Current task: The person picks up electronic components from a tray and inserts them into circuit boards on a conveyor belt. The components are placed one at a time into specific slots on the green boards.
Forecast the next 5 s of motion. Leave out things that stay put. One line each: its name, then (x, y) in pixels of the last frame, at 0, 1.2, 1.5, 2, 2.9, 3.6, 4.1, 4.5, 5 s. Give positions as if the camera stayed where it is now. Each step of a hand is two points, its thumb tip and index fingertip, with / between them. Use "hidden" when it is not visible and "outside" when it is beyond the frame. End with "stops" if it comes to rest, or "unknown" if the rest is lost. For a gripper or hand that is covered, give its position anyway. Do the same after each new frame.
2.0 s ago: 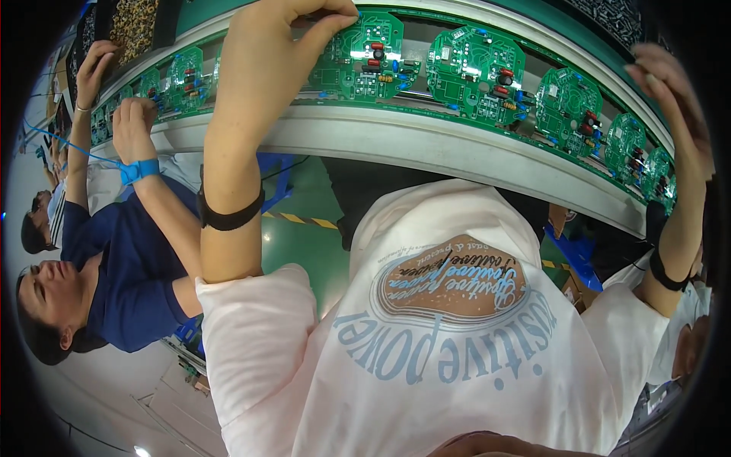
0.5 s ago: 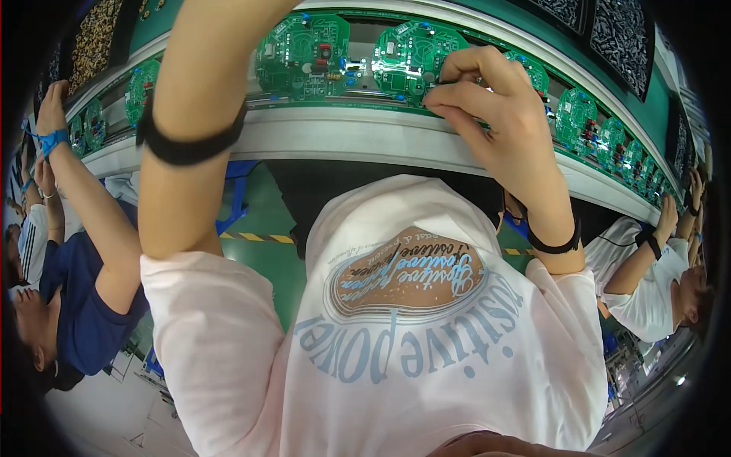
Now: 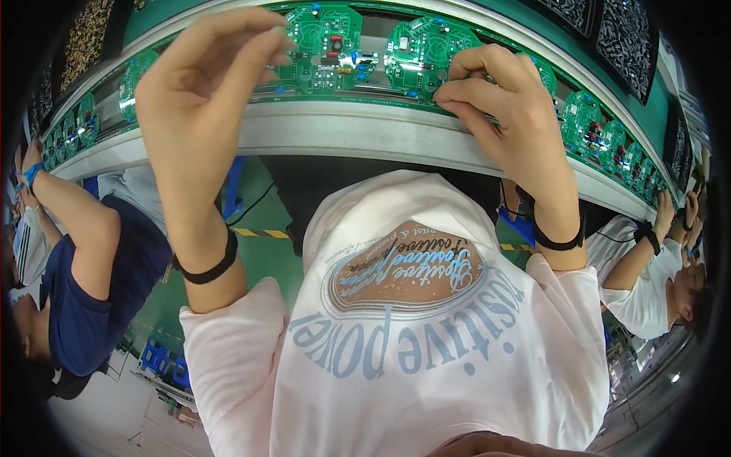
small black capacitor: (284, 29) (300, 78) (307, 82) hidden hidden hidden hidden hidden hidden
small black capacitor: hidden hidden hidden hidden (545, 107) (514, 63) (518, 67) (519, 69) (528, 68)
small black capacitor: hidden hidden hidden hidden (404, 105) (387, 102) (380, 102) (355, 96) (348, 78)
left hand: (263, 39)/(274, 18) (278, 83)/(283, 68) (292, 88)/(295, 75) (307, 93)/(316, 79) (404, 115)/(431, 80) (381, 110)/(385, 88) (367, 106)/(375, 88) (355, 103)/(360, 82) (331, 87)/(349, 59)

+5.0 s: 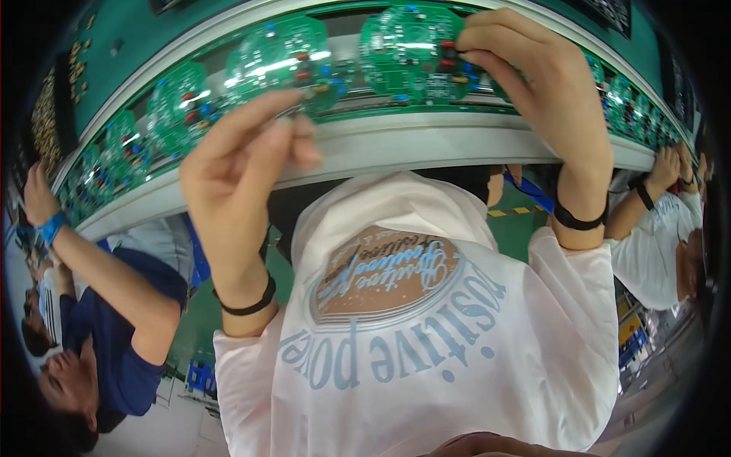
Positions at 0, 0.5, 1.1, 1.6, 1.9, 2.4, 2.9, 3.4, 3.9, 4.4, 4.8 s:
small black capacitor: (459, 51) (463, 44) (470, 50) (471, 49) (466, 47) (478, 27) (482, 32) hidden hidden hidden hidden
small black capacitor: (290, 113) (286, 111) (277, 109) (305, 42) (333, 47) (334, 41) hidden hidden hidden hidden hidden
left hand: (276, 126)/(287, 95) (276, 126)/(288, 92) (264, 122)/(278, 91) (263, 59)/(277, 34) (315, 43)/(323, 28) (310, 45)/(315, 32) (320, 67)/(334, 49) (326, 66)/(323, 61) outside unknown
right hand: (471, 56)/(471, 40) (467, 49)/(467, 33) (486, 61)/(485, 47) (486, 62)/(486, 51) (486, 56)/(488, 46) (491, 35)/(491, 26) (497, 40)/(496, 27) (488, 47)/(485, 38) (481, 28)/(488, 24) outside unknown

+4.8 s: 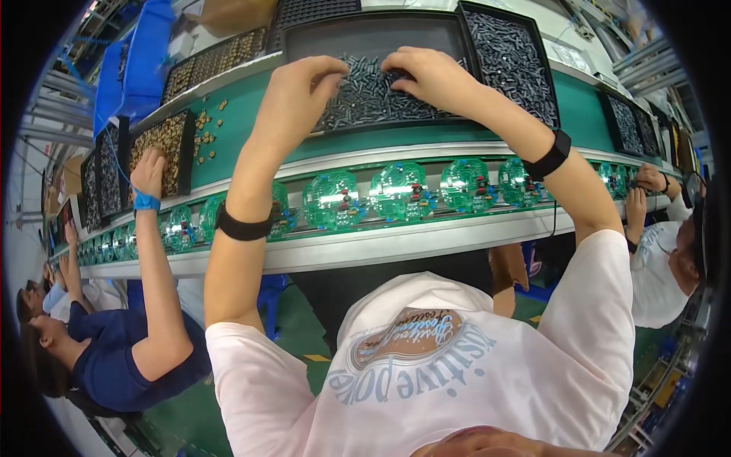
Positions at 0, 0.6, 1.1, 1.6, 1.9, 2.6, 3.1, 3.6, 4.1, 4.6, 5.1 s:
small black capacitor: hidden (384, 65) (386, 98) (342, 178) (340, 177) (339, 177) (339, 177) (339, 177) (339, 177) (339, 177) hidden
small black capacitor: hidden (344, 71) (293, 140) (276, 186) (272, 189) (274, 193) (273, 194) (278, 190) hidden hidden hidden
small black capacitor: hidden hidden hidden hidden hidden hidden hidden hidden (387, 123) (373, 189) (365, 218)
left hand: (340, 77)/(341, 66) (341, 77)/(344, 66) (284, 144)/(290, 128) (267, 193)/(268, 180) (267, 195)/(266, 184) (265, 196)/(276, 185) (268, 196)/(266, 188) (271, 195)/(272, 185) (271, 182)/(277, 166) (342, 80)/(334, 77) (319, 107)/(312, 108)
right hand: (393, 83)/(388, 68) (389, 63)/(382, 60) (399, 93)/(381, 94) (349, 174)/(345, 170) (337, 170)/(331, 164) (360, 154)/(343, 148) (371, 77)/(364, 67) (399, 80)/(396, 76) (390, 118)/(378, 121) (385, 182)/(372, 176) (375, 216)/(369, 212)

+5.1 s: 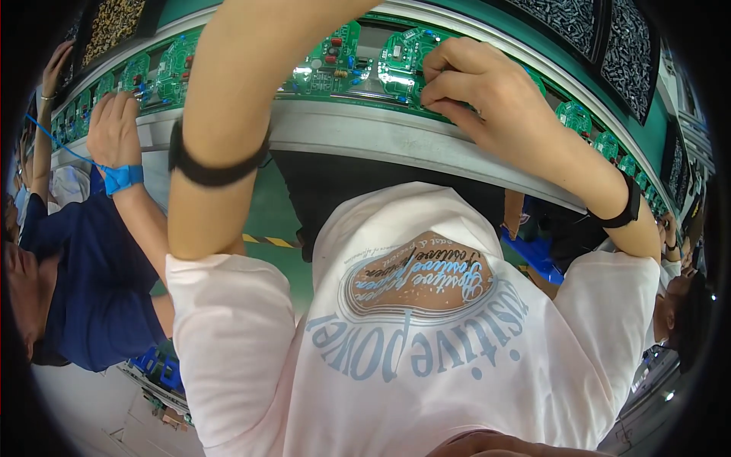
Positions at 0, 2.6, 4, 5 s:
left hand: outside (309, 100)/(317, 90) (419, 151)/(442, 96) (465, 181)/(486, 96)
right hand: (439, 106)/(434, 97) (635, 80)/(622, 52) (495, 97)/(496, 84) (504, 109)/(499, 93)

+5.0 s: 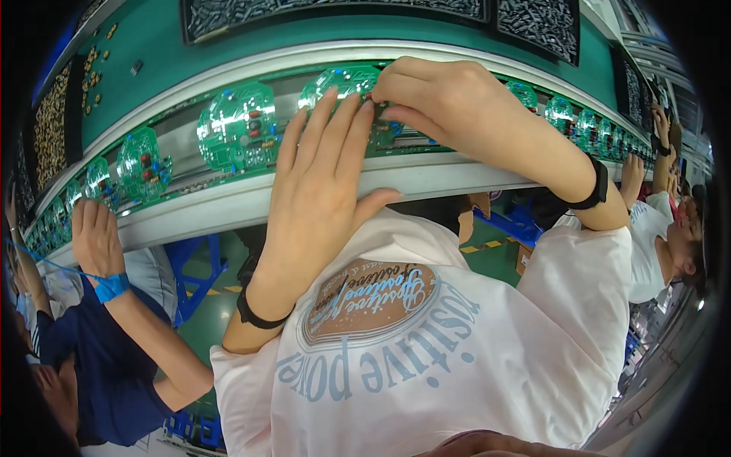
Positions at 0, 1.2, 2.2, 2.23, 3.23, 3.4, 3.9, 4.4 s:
small black capacitor: (378, 107) (369, 32) (319, 98) (320, 99) (344, 93) (350, 96) hidden hidden
left hand: (387, 193)/(373, 105) (262, 195)/(235, 169) (224, 200)/(185, 181) (223, 200)/(185, 181) (238, 211)/(198, 195) (244, 203)/(203, 183) (260, 197)/(217, 168) (284, 191)/(245, 161)
right hand: (400, 108)/(389, 94) (401, 24)/(380, 16) (336, 96)/(326, 85) (336, 96)/(324, 85) (376, 94)/(353, 92) (374, 97)/(353, 92) (379, 68)/(359, 63) (162, 26)/(149, 23)

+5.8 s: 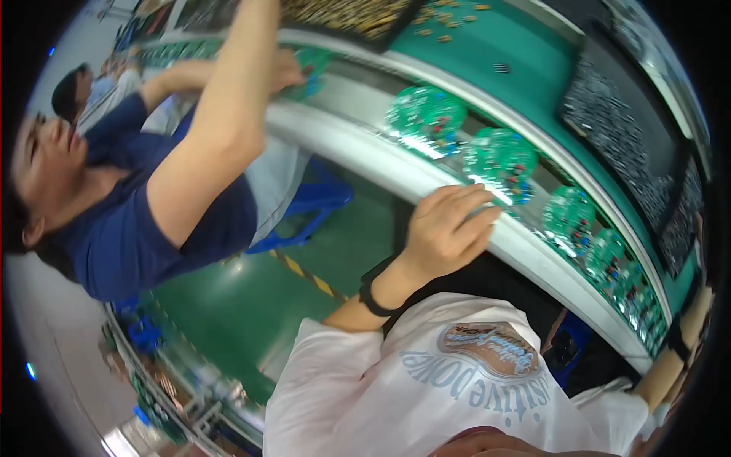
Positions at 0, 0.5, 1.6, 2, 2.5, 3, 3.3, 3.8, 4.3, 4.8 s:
small black capacitor: hidden hidden (614, 118) (603, 141) (616, 172) (598, 184) (594, 180) (523, 167) stops
small black capacitor: hidden hidden hidden hidden hidden hidden hidden (423, 125) (455, 129) (465, 130)
green circuit board: (425, 120) (425, 120) (425, 120) (425, 120) (425, 120) (419, 129) (428, 134) (447, 141) (465, 150) (465, 150)
left hand: (483, 222)/(491, 208) (474, 194)/(493, 178) (594, 99)/(593, 93) (600, 99)/(598, 97) (517, 68)/(526, 59) (388, 122)/(392, 111) (394, 131)/(399, 121) (413, 128)/(420, 116) (445, 130)/(451, 119) (456, 129)/(465, 123)
right hand: (699, 218)/(704, 205) (665, 168)/(672, 146) (618, 125)/(613, 115) (612, 145)/(601, 135) (622, 175)/(609, 162) (608, 188)/(599, 177) (601, 187)/(593, 177) (533, 170)/(532, 161) (531, 170)/(532, 163) (560, 164)/(551, 144)

